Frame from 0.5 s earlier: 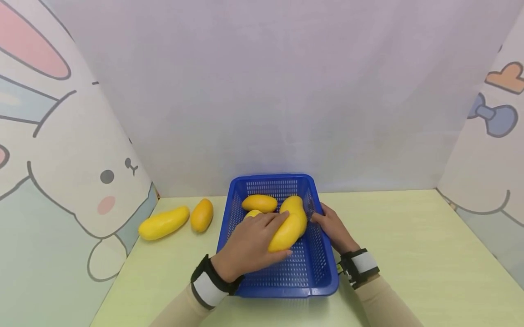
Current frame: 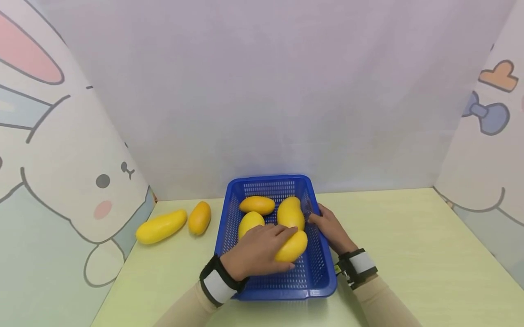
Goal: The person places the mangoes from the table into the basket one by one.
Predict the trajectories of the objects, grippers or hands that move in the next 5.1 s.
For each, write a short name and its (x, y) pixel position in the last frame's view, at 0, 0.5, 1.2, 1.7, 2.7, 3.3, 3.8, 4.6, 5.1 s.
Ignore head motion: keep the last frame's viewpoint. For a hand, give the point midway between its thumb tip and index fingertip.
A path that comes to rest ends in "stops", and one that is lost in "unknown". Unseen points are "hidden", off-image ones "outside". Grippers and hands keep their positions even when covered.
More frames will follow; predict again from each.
large yellow mango: (287, 248) (288, 255) (286, 264) (286, 269) (280, 274) stops
left hand: (299, 245) (302, 252) (302, 261) (302, 267) (296, 272) (300, 275) (299, 274) (300, 269) (300, 268)

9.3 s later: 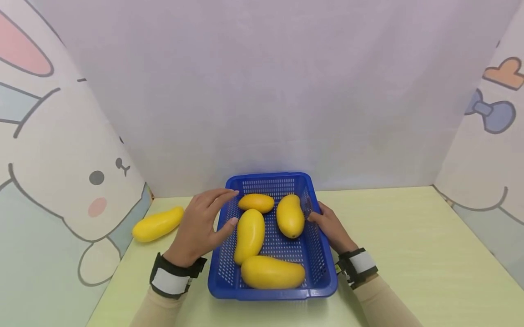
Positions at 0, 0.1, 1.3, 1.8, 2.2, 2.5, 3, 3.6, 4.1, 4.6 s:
left hand: (240, 206) (238, 206) (219, 210) (214, 209) (207, 204) (207, 203) (207, 200) stops

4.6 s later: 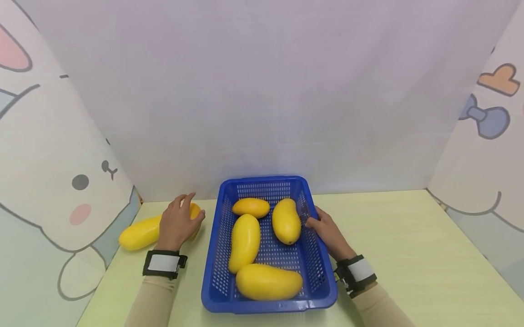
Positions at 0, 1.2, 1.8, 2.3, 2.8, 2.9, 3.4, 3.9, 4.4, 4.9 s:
small orange-yellow mango: (191, 219) (192, 218) (194, 219) (193, 219) (193, 217) (193, 216) (191, 210) (194, 203) (201, 200) (209, 200)
left hand: (203, 202) (203, 210) (203, 214) (203, 213) (201, 211) (201, 210) (199, 205) (201, 198) (209, 196) (219, 197)

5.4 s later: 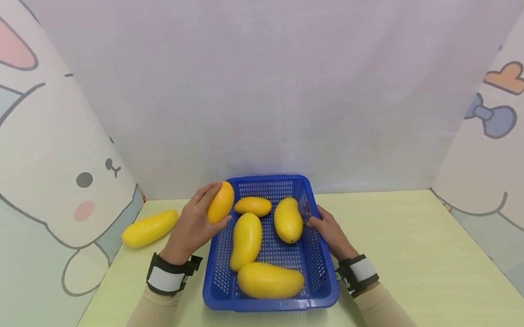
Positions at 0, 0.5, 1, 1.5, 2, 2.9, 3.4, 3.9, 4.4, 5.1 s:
small orange-yellow mango: (220, 203) (228, 210) (237, 218) (254, 222) (266, 225) (283, 238) (285, 244) (284, 250) stops
left hand: (229, 201) (237, 209) (247, 215) (263, 222) (276, 225) (293, 239) (294, 245) (294, 250) (293, 252) (293, 255)

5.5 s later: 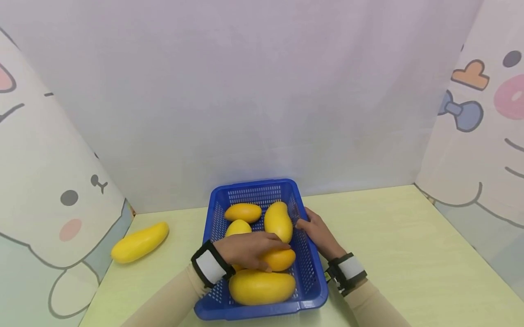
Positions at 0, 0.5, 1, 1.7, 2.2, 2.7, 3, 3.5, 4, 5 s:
left hand: (284, 258) (283, 260) (283, 260) (282, 261) (282, 261) (282, 261) (282, 260) (283, 255) (287, 247) (270, 218)

